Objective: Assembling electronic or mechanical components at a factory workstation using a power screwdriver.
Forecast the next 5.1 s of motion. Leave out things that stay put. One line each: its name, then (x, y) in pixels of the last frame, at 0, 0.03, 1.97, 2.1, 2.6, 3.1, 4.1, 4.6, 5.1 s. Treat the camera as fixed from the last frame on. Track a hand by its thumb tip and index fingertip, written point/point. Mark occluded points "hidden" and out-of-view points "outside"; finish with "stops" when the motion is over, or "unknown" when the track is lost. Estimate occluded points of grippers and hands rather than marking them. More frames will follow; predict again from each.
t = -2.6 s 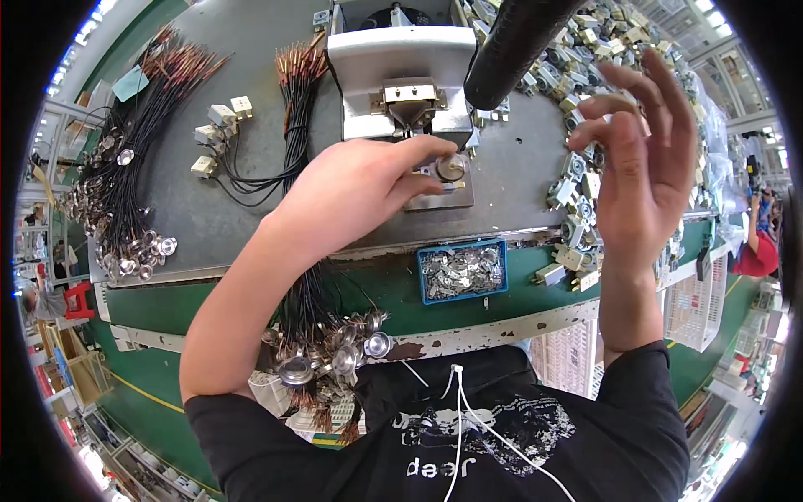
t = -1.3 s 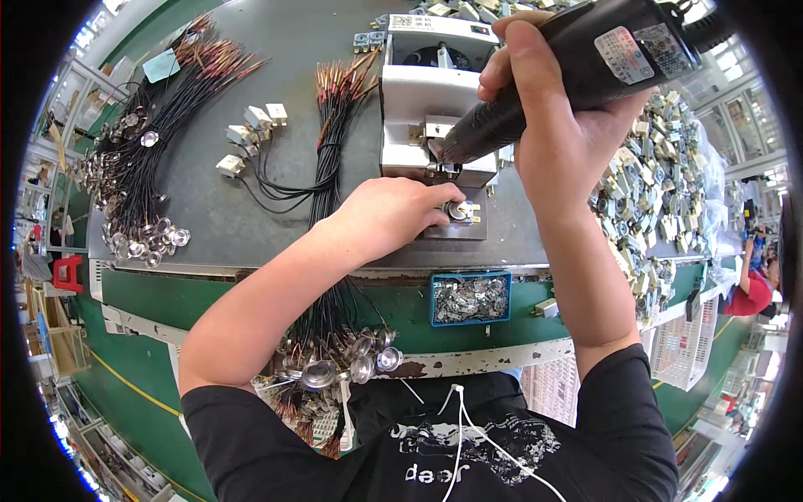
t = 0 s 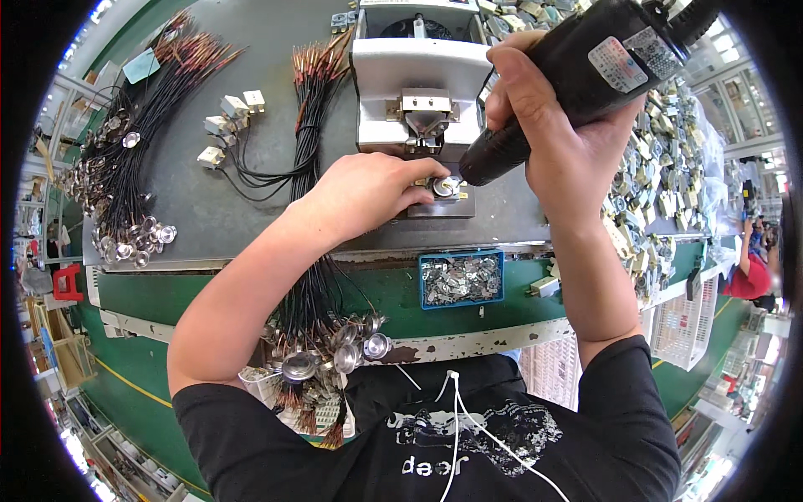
black electric screwdriver: (577, 82) (578, 81) (594, 63) (573, 52) (563, 41) (543, 27) (556, 78) (523, 79) (464, 57)
left hand: (428, 199)/(436, 174) (429, 200)/(436, 175) (447, 280)/(453, 270) (448, 275)/(457, 268) (446, 274)/(453, 266) (442, 269)/(451, 261) (414, 205)/(419, 198) stops
right hand: (501, 60)/(510, 45) (497, 65)/(507, 50) (496, 16)/(526, 1) (501, 29)/(536, 11) (459, 25)/outside (420, 14)/outside (478, 72)/(529, 12) (432, 91)/(511, 19) (385, 92)/outside

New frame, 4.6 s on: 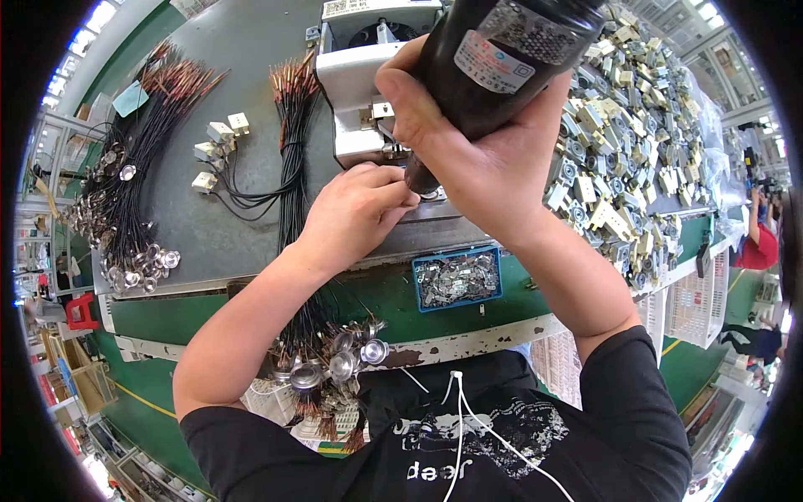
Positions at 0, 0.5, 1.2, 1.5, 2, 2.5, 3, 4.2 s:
black electric screwdriver: (487, 69) (421, 57) (421, 72) (418, 83) (575, 38) (489, 46) stops
thermostat switch with attached disc and black lead: (429, 193) (429, 193) (432, 198) (433, 200) (435, 203) (220, 132) stops
grey and cream switch housing: hidden hidden hidden hidden hidden hidden (549, 157) (417, 190)
left hand: (401, 208)/(404, 201) (400, 209)/(405, 200) (411, 202)/(405, 179) (413, 195)/(408, 171) (414, 224)/(432, 201) (205, 128)/(195, 105) (318, 190)/(313, 183) (302, 195)/(307, 172)
right hand: (386, 98)/(462, 9) (337, 107)/outside (335, 125)/outside (346, 139)/(353, 50) outside (515, 85)/(515, 69) (556, 145)/(546, 125) (439, 213)/(429, 197)

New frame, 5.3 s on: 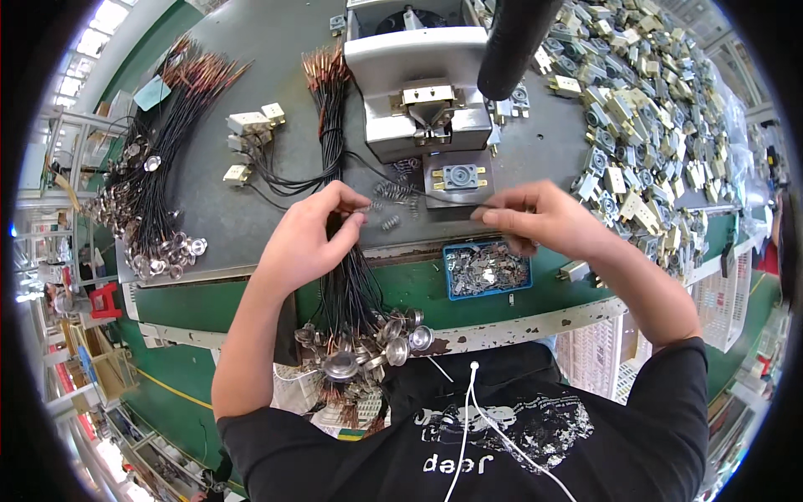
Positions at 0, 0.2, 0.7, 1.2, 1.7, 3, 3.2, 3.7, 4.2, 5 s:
black electric screwdriver: (517, 35) (517, 35) (517, 35) (517, 35) (517, 35) (517, 35) (517, 35) (517, 35) (610, 66) (554, 8)
black lead with round metal disc: (483, 210) (485, 190) (531, 203) (534, 213) (534, 206) (454, 201) (456, 206) (455, 175) (460, 173) (448, 177)
small coil spring: (365, 210) (362, 200) (434, 168) hidden hidden (446, 195) (451, 205) hidden hidden hidden
left hand: (356, 221)/(358, 206) (349, 209)/(355, 192) (427, 179)/(430, 165) (439, 181)/(445, 173) (449, 197)/(457, 175) (434, 211)/(422, 195) (439, 222)/(435, 200) (444, 189)/(449, 164) (442, 188)/(453, 163) (448, 192)/(456, 166)
right hand: (488, 212)/(474, 215) (493, 213)/(491, 191) (486, 223)/(485, 184) (497, 246)/(498, 196) (506, 235)/(510, 191) (471, 210)/(457, 176) (475, 220)/(455, 191) (642, 83)/(647, 8) outside outside

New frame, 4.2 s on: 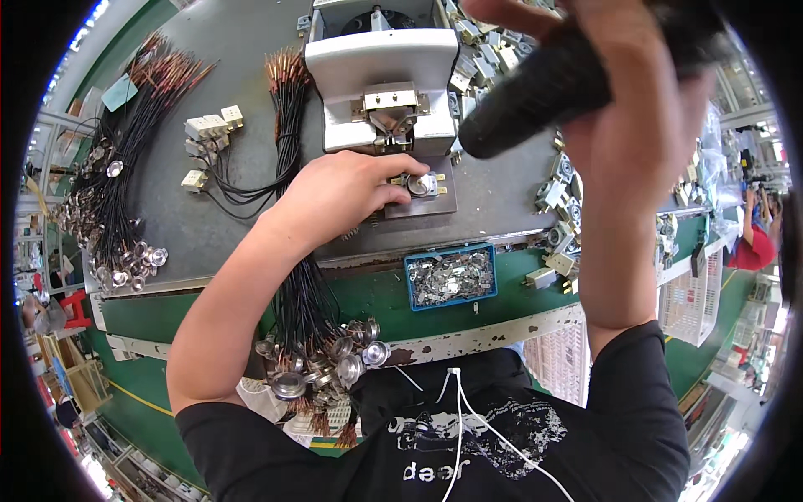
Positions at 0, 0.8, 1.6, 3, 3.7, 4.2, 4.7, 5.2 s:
black electric screwdriver: (583, 73) (520, 6) (568, 52) (551, 76) (610, 117) (563, 30) (519, 5) outside
left hand: (403, 196)/(415, 171) (409, 201)/(418, 173) (411, 199)/(417, 172) (405, 200)/(415, 175) (411, 209)/(424, 184) (442, 283)/(444, 278) (439, 282)/(447, 270) (419, 253)/(424, 243)
right hand: outside outside (471, 21)/(464, 6) (434, 82)/(442, 73) (521, 64)/(502, 36) outside outside (314, 19)/outside

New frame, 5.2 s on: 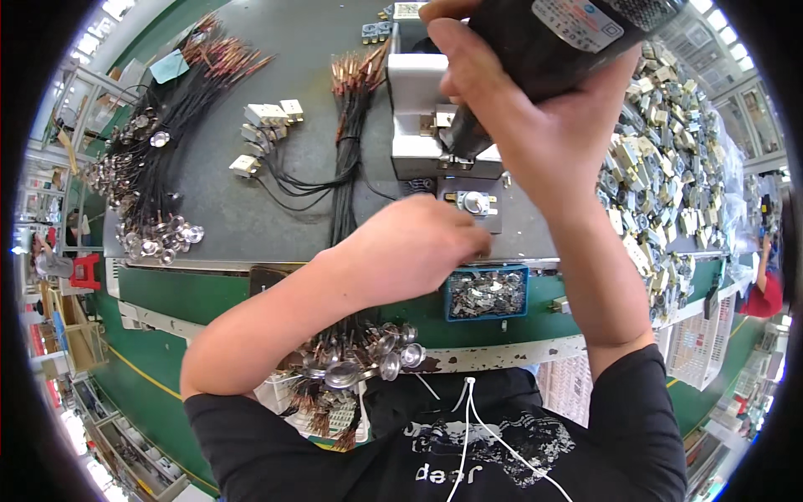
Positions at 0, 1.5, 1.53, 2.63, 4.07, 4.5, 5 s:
black electric screwdriver: (546, 44) (550, 47) (537, 48) (520, 55) (475, 56) (564, 87) (544, 93)
left hand: (465, 265)/(471, 256) (448, 222)/(441, 212) (450, 221)/(443, 211) stops
right hand: (433, 39)/outside (448, 30)/outside (444, 30)/outside (449, 23)/outside (415, 46)/outside (473, 86)/outside (457, 99)/outside

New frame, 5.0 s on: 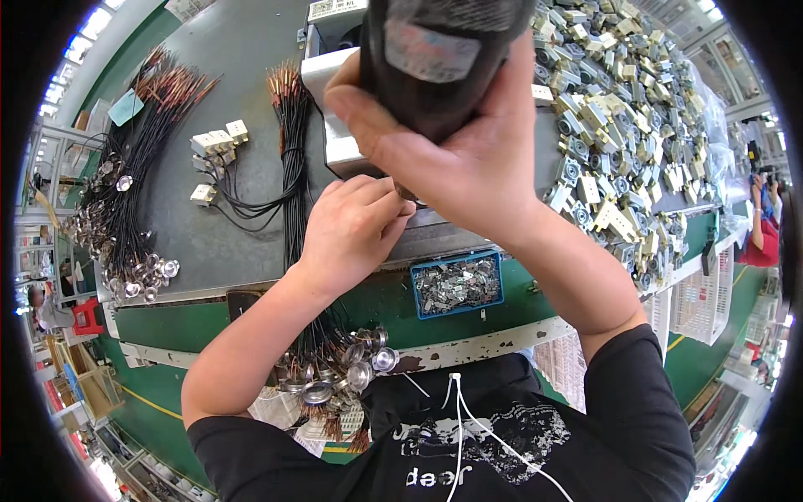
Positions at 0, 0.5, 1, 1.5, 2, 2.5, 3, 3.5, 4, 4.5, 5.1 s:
black electric screwdriver: (439, 63) (374, 78) (341, 89) (542, 16) stops
grey and cream switch housing: hidden hidden hidden (431, 216) (232, 112) stops
grey and cream switch housing: hidden hidden hidden hidden (608, 130) (433, 189) (421, 194) hidden hidden hidden hidden
tangled small coil springs: hidden hidden hidden hidden hidden (356, 219) (361, 212) (376, 202) (386, 204) (368, 196) (367, 200)
left hand: (401, 215)/(400, 210) (403, 199)/(397, 182) (404, 193)/(403, 170) (400, 234)/(422, 213) (215, 127)/(202, 101) (349, 240)/(344, 224) (357, 223)/(358, 201) (363, 212)/(363, 195) (365, 219)/(362, 203) (361, 208)/(346, 191) (352, 211)/(340, 191)
right hand: (349, 96)/outside (322, 139)/outside (306, 160)/outside unknown

